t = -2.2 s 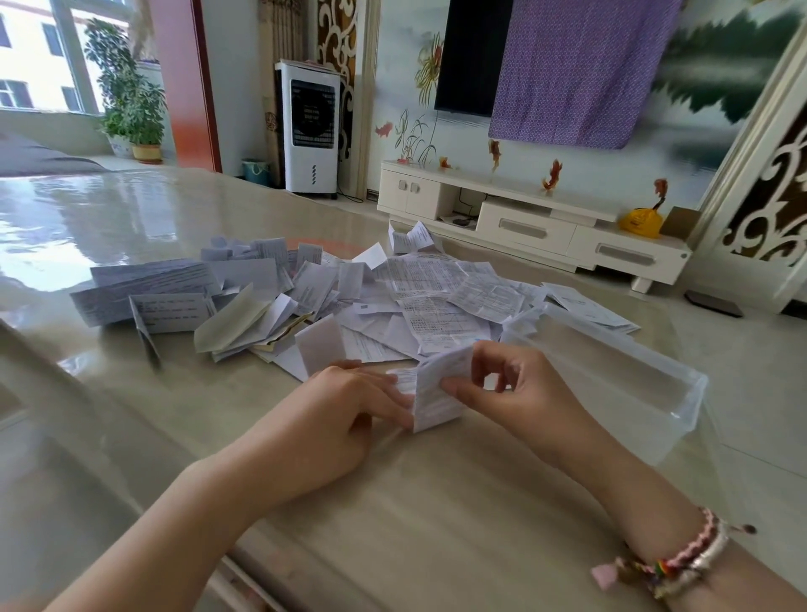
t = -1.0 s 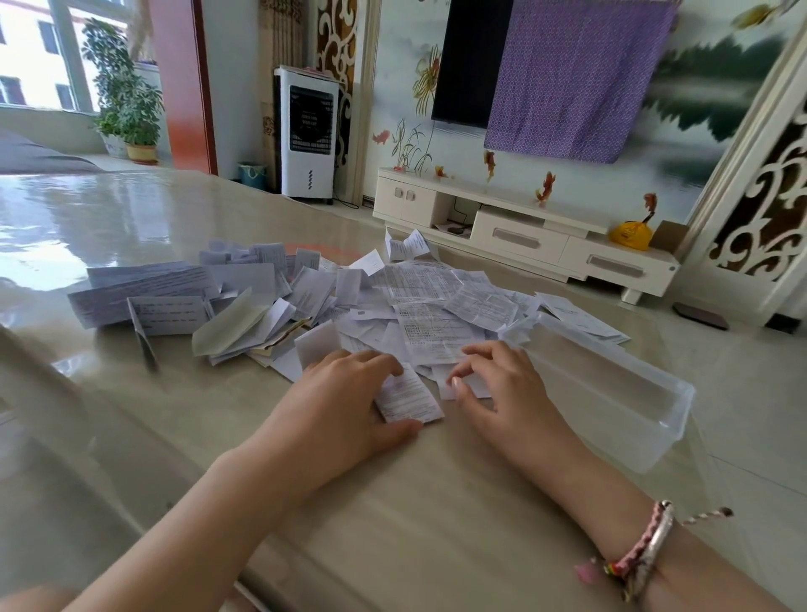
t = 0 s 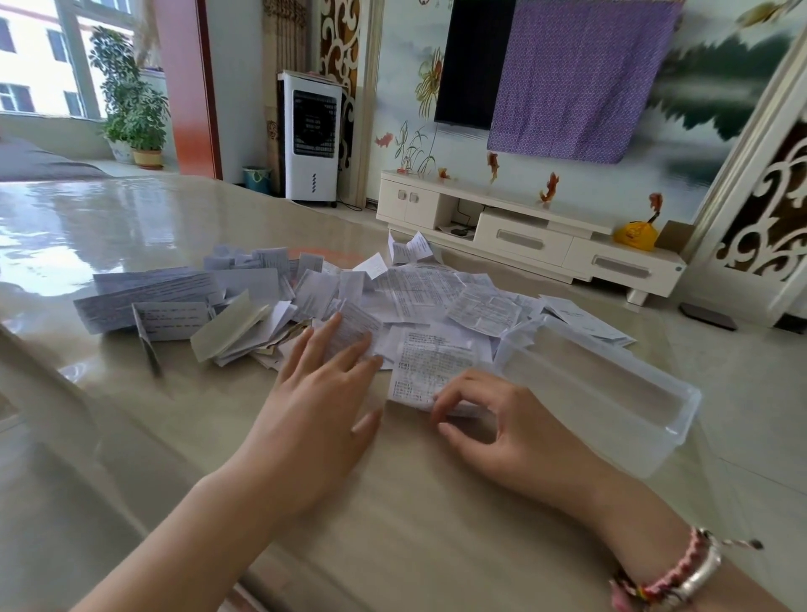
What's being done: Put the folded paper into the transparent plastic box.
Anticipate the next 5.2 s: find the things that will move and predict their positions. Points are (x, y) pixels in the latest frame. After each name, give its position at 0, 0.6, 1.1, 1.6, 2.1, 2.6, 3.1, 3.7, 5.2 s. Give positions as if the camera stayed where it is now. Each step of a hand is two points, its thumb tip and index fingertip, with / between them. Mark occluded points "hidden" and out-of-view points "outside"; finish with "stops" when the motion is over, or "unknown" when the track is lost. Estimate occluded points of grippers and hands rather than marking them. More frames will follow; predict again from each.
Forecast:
folded printed paper leaflet: (357, 326) (384, 348) stops
white paper slip with dense print: (429, 376) (444, 394) (445, 390) (440, 398) (438, 410) (452, 414) (439, 408) (446, 401) (445, 413)
left hand: (373, 423)/(375, 370) (409, 401)/(410, 386) (414, 389)/(385, 414) (414, 384)/(386, 392) (419, 391)/(417, 369) (438, 419)/(435, 401) (444, 425)/(435, 408) (416, 378)/(412, 370) (429, 415)/(433, 418)
right hand: (438, 424)/(432, 421) (454, 422)/(439, 379) (466, 383)/(456, 376) (452, 382)/(460, 388) (450, 388)/(461, 352) (434, 434)/(433, 393) (451, 411)/(454, 417) (460, 385)/(487, 416) (457, 427)/(443, 419)

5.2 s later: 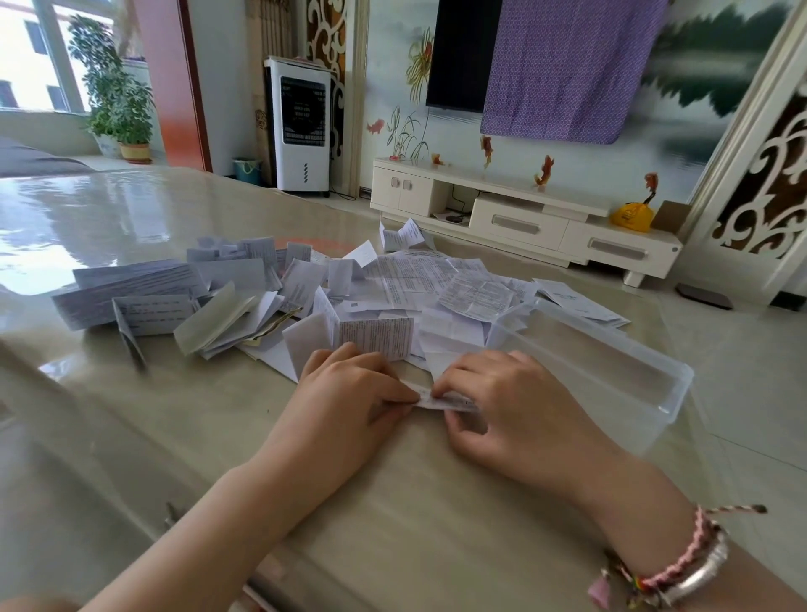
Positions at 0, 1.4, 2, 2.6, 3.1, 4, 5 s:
folded printed paper leaflet: (372, 336) (372, 336) (324, 311) (292, 312) (316, 297) (291, 313) (291, 313)
white paper slip with dense print: (435, 399) (406, 407) (340, 355) (332, 351) (345, 351) hidden (309, 357)
white paper slip with bold heading: hidden hidden (431, 333) (423, 348) (414, 373) (426, 384) (443, 404)
left hand: (419, 401)/(424, 404) (429, 423)/(419, 384) (370, 352)/(340, 275) (357, 355)/(316, 330) (373, 346)/(348, 305) (345, 348)/(346, 344) (412, 391)/(417, 377)
right hand: (447, 412)/(434, 405) (447, 384)/(433, 364) (431, 370)/(416, 341) (415, 389)/(414, 358) (411, 393)/(412, 354) (445, 380)/(441, 395) (445, 386)/(434, 389)

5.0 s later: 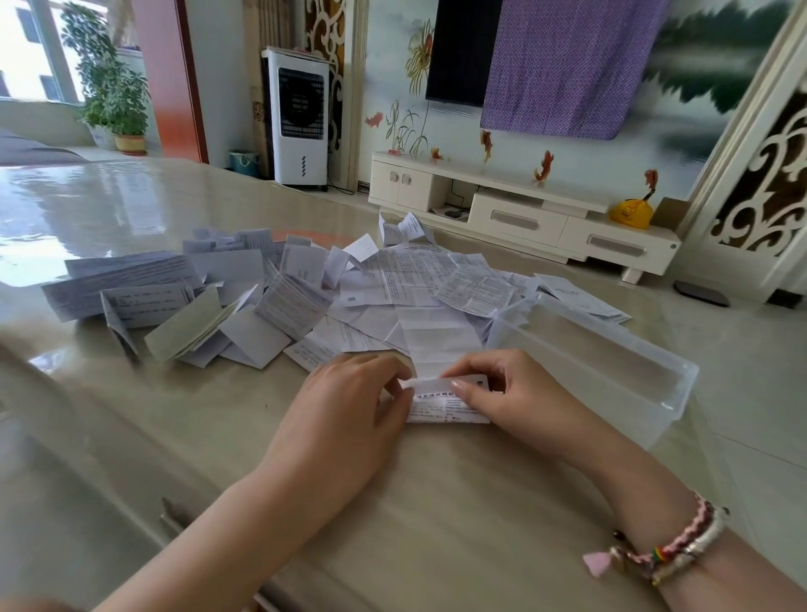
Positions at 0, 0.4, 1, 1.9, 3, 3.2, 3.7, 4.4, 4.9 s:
left hand: (413, 386)/(418, 372) (418, 404)/(414, 386) (416, 402)/(415, 415) (428, 401)/(415, 402) (419, 395)/(427, 381) (452, 424)/(436, 394) (426, 360)/(414, 374) (427, 363)/(424, 363) (397, 403)/(409, 400)
right hand: (446, 381)/(435, 385) (438, 381)/(438, 369) (444, 376)/(440, 353) (429, 401)/(433, 371) (442, 425)/(436, 400) (447, 417)/(441, 403) (445, 369)/(454, 385) (434, 369)/(453, 365) (479, 381)/(474, 359)

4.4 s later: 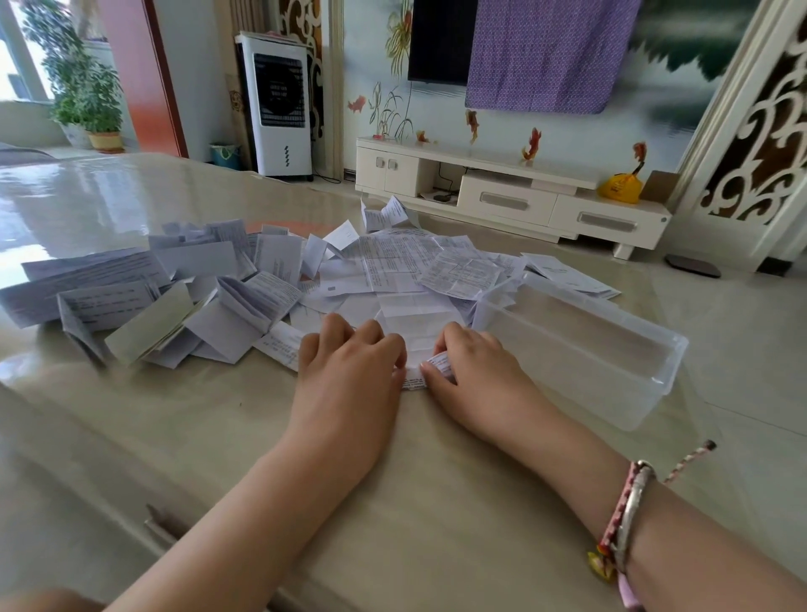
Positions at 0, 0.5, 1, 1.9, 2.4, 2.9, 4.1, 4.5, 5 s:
white paper slip with bold heading: (422, 374) (430, 376) (426, 376) (427, 357) (429, 356) (371, 355) hidden hidden hidden
creased white instruction sheet: (420, 324) (420, 324) (420, 324) (420, 324) (420, 324) (420, 324) (414, 360) (422, 360) (412, 349)
left hand: (408, 350)/(406, 350) (381, 393)/(391, 389) (415, 378)/(410, 369) (419, 339)/(432, 338) (420, 335)/(432, 344) (358, 330)/(364, 336) (344, 353)/(356, 339) (367, 359)/(367, 299) (388, 336)/(373, 357)
right hand: (417, 356)/(436, 350) (463, 365)/(457, 343) (435, 376)/(424, 370) (417, 347)/(412, 347) (429, 347)/(464, 351) (420, 357)/(433, 334) (443, 395)/(409, 342) (444, 382)/(421, 340) (455, 306)/(430, 321)

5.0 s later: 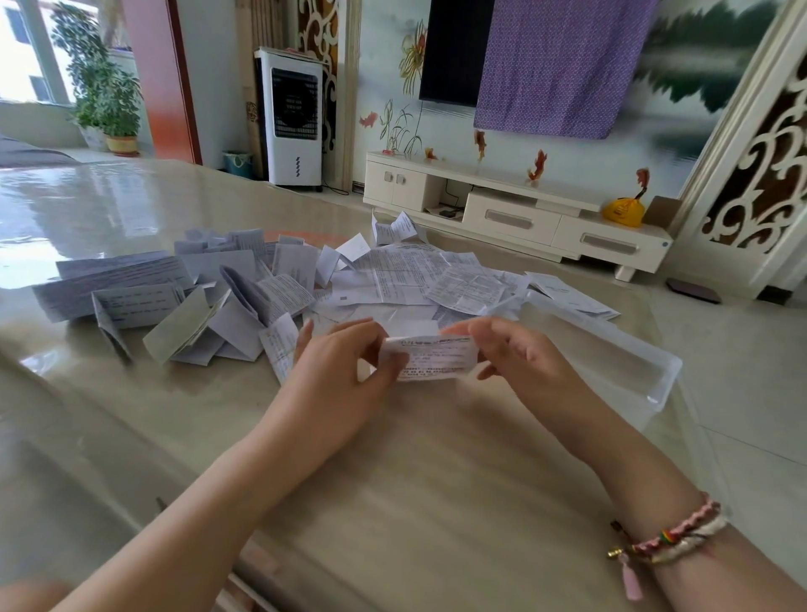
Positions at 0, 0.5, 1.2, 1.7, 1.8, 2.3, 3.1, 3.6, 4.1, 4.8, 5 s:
creased white instruction sheet: (430, 357) (438, 399) (435, 394) (435, 390) (435, 391) (429, 392) (438, 395) (439, 396) (422, 395) (439, 397) (444, 391)
left hand: (400, 346)/(385, 365) (420, 366)/(408, 338) (418, 375)/(421, 368) (417, 392)/(412, 392) (417, 392)/(413, 385) (423, 380)/(418, 359) (436, 387)/(415, 368) (394, 390)/(410, 385) (403, 392)/(417, 376) (428, 410)/(419, 365) (439, 429)/(438, 354)
right hand: (465, 320)/(440, 333) (449, 366)/(470, 394) (463, 351)/(478, 360) (463, 348)/(472, 347) (463, 348)/(472, 345) (439, 356)/(468, 306) (484, 398)/(464, 368) (494, 381)/(479, 354) (429, 391)/(433, 356) (441, 423)/(426, 395) (452, 404)/(429, 382)

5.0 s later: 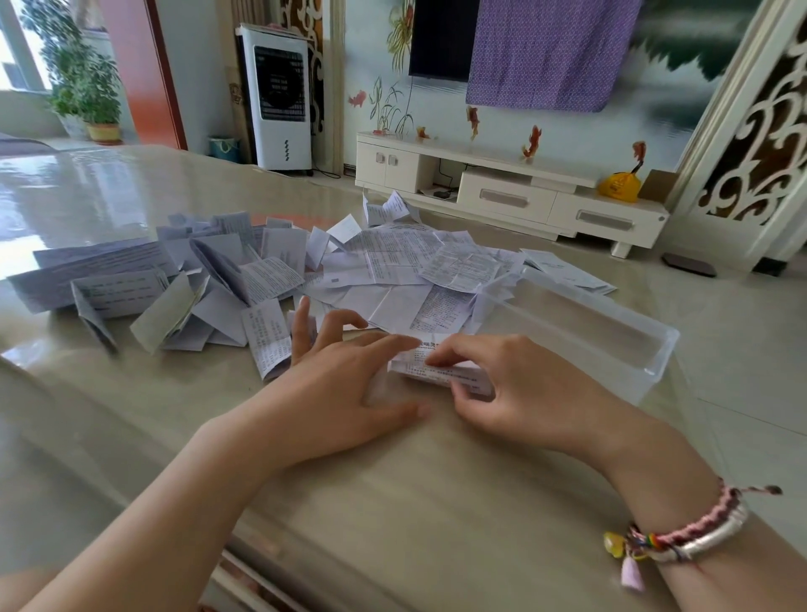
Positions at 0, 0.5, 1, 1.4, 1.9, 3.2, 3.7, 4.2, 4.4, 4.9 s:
creased white instruction sheet: (436, 368) (428, 370) (420, 378) (416, 379) (416, 380) (432, 377) (428, 376) (428, 379) (427, 379) (428, 371)
left hand: (434, 407)/(432, 332) (423, 378)/(414, 388) (407, 353)/(402, 328) (405, 343)/(398, 333) (386, 393)/(395, 381) (395, 379)/(404, 369) (419, 358)/(414, 350) (409, 366)/(418, 338) (406, 361)/(414, 340) (397, 377)/(411, 381)
right hand: (447, 382)/(424, 362) (443, 364)/(441, 377) (419, 355)/(426, 351) (428, 343)/(426, 331) (431, 346)/(426, 330) (483, 370)/(465, 346) (440, 365)/(436, 344) (441, 393)/(428, 374) (452, 387)/(426, 370) (459, 378)/(443, 373)

